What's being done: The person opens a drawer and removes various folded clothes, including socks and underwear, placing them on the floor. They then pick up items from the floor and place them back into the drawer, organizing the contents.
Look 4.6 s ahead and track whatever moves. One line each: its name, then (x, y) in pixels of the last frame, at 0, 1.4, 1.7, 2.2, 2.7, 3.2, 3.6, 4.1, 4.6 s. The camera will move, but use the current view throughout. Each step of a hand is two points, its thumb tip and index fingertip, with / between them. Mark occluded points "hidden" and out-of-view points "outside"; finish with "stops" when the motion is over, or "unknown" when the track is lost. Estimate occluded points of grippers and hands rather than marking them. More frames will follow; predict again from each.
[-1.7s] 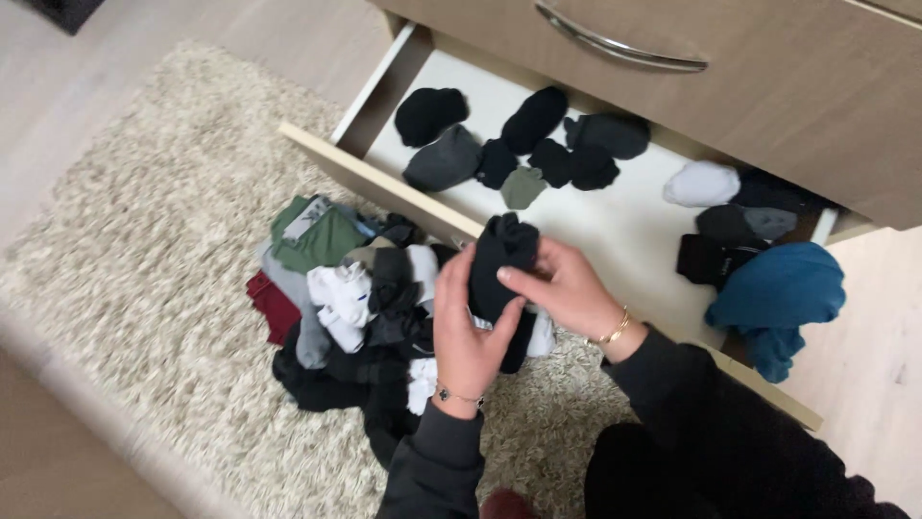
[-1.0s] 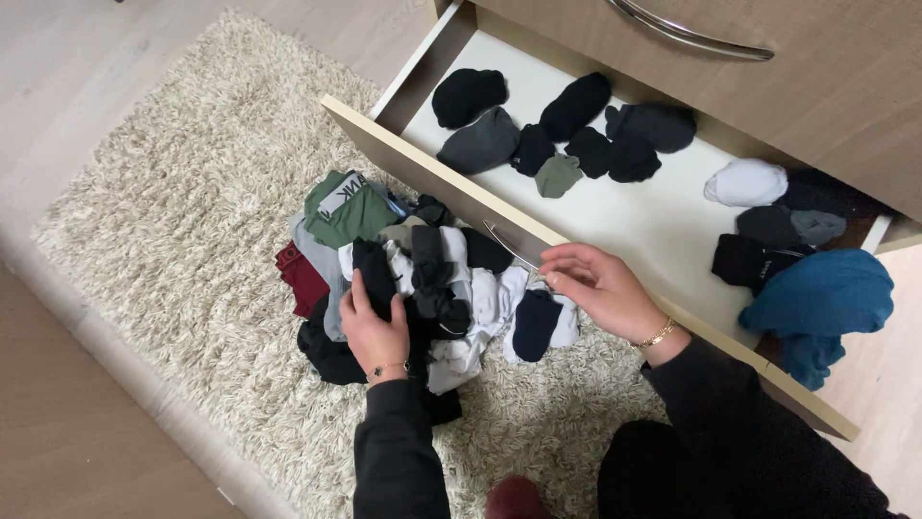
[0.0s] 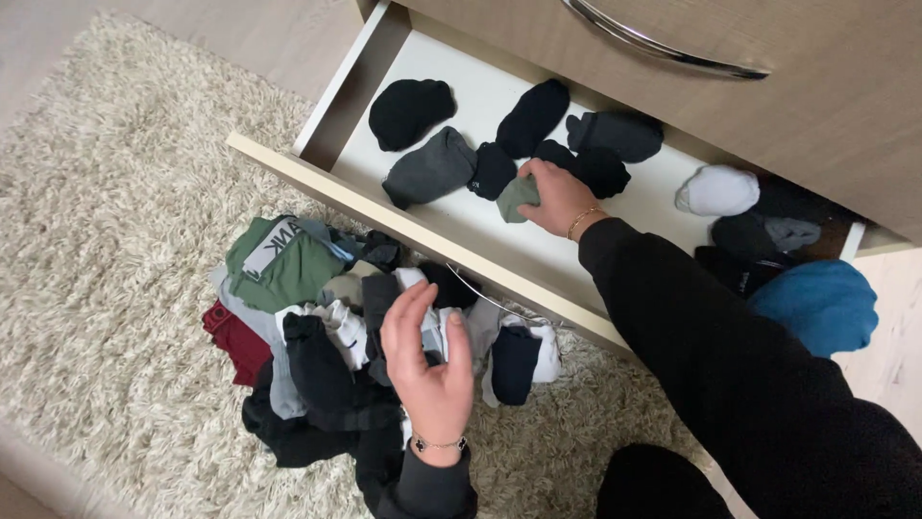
olive green rolled socks: (517, 199) (467, 332) (481, 335) (488, 327) stops
white rolled socks: (717, 190) (717, 190) (717, 190) (715, 181) (694, 187) (638, 215) (505, 343) (439, 340) (459, 322)
left hand: (452, 315)/(430, 289) (474, 347)/(453, 322) (499, 361)/(492, 337) (513, 324)/(500, 307) (523, 337)/(513, 318) (519, 353)/(505, 331) (521, 378)/(462, 321) (450, 364)/(423, 347) (468, 367)/(463, 347)
right hand: (520, 209)/(524, 177) (545, 359)/(537, 309) (620, 310)/(618, 283) (704, 211)/(723, 162) (693, 212)/(707, 162) (634, 248)/(650, 186) (518, 382)/(507, 306) (517, 395)/(497, 324) (604, 330)/(591, 297)

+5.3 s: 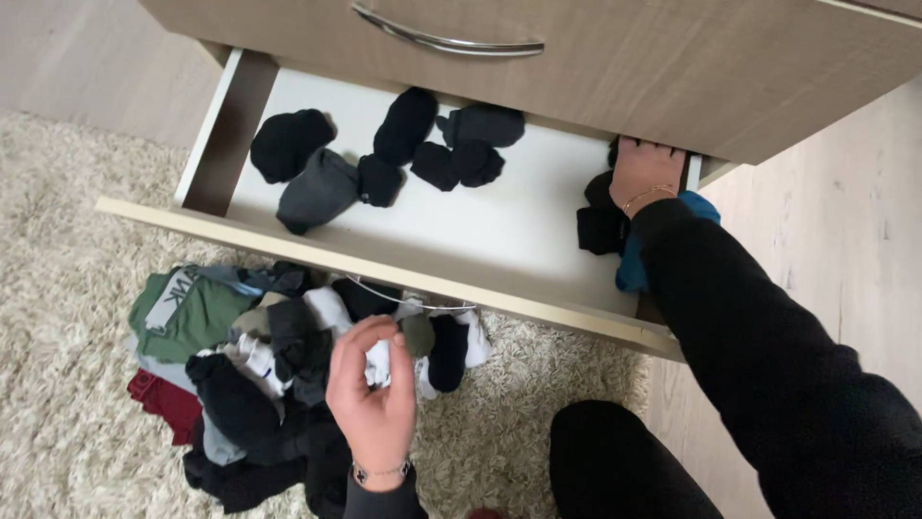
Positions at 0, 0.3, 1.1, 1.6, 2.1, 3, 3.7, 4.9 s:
black folded socks: (622, 151) (619, 157) (491, 210) (321, 362) (332, 381) (327, 412) stops
small gray sock bundle: (640, 190) (640, 190) (640, 190) (640, 190) (640, 190) (622, 161) (555, 188) (308, 364)
left hand: (397, 337)/(387, 331) (412, 338)/(403, 327) (407, 349)/(396, 341) (359, 376)/(292, 352) (357, 403)/(315, 372) (414, 340)/(391, 319) (424, 345)/(404, 322) (320, 398)/(306, 370)
right hand: (619, 168)/(628, 129) (631, 150)/(639, 123) (516, 228)/(521, 195) (424, 350)/(407, 322) (457, 314)/(443, 297) (614, 186)/(600, 154) (580, 207)/(554, 186) (495, 294)/(483, 266)

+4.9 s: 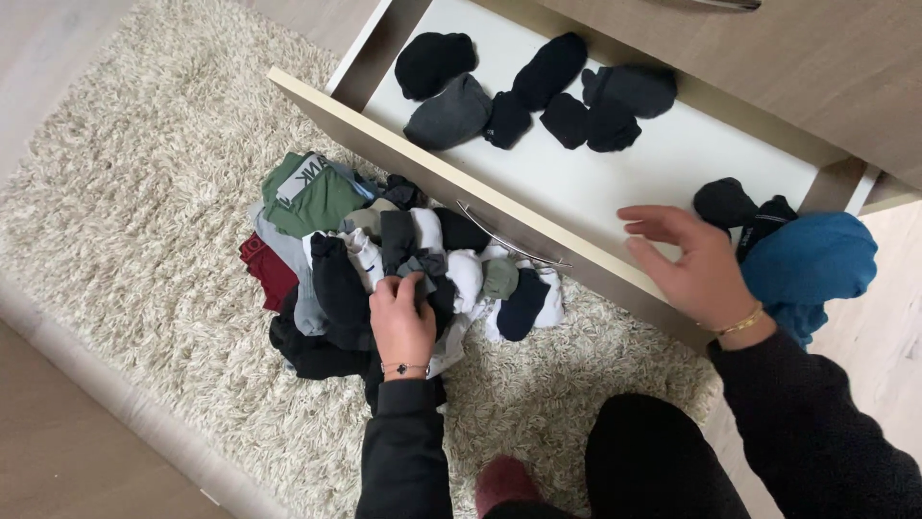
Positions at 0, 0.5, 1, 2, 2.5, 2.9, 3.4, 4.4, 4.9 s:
small gray sock bundle: (422, 270) (411, 285) stops
charcoal rolled socks: (723, 202) (723, 202) (711, 187) (525, 252) (353, 264) (386, 263) (378, 263) stops
small black sock bundle: (706, 236) (706, 236) (706, 236) (706, 236) (706, 236) (706, 236) (687, 234) (509, 250) (332, 262)
left hand: (423, 303)/(419, 275) (449, 260)/(445, 240) (534, 272)/(531, 253) (512, 275)/(496, 233) (367, 271)/(335, 246) (405, 282)/(376, 242) (455, 275)/(453, 233) (536, 284)/(489, 221) (355, 279)/(327, 249)
right hand: (631, 244)/(625, 215) (783, 159)/(785, 139) (691, 211)/(703, 175) (537, 279)/(515, 216) (586, 250)/(583, 204) (693, 210)/(698, 183) (678, 245)/(694, 209) (510, 263)/(517, 212) (687, 199)/(704, 178)

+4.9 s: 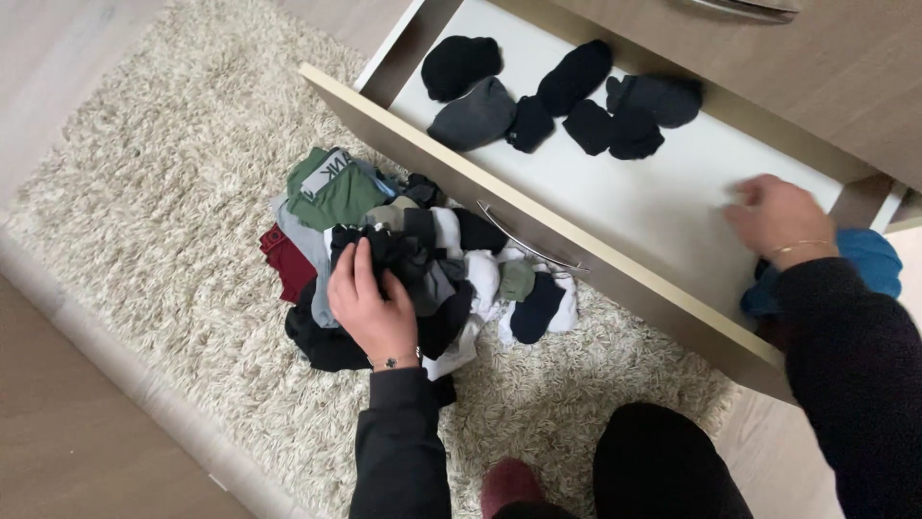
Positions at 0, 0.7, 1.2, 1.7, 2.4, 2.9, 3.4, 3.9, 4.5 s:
small black sock bundle: (367, 254) (396, 258) stops
black socks with white lettering: (794, 224) (784, 226) (742, 172) (523, 253) (422, 251) (495, 213) hidden hidden hidden
round black sock bundle: (634, 136) (634, 136) (634, 136) (634, 136) (634, 136) (624, 144) (623, 145) (539, 180) (430, 244)
left hand: (388, 272)/(363, 241) (424, 271)/(391, 233) (501, 265)/(479, 228) (536, 277)/(511, 225) (449, 266)/(432, 241) (460, 234)/(447, 209) (514, 204)/(507, 180) (559, 198)/(529, 142) (444, 257)/(412, 229)
right hand: (724, 211)/(742, 190) (755, 246)/(768, 237) (719, 188)/(762, 128) (536, 284)/(542, 210) (621, 179)/(632, 146) (618, 156)/(635, 126) (622, 149)/(639, 123) (569, 196)/(564, 167) (584, 189)/(583, 171)

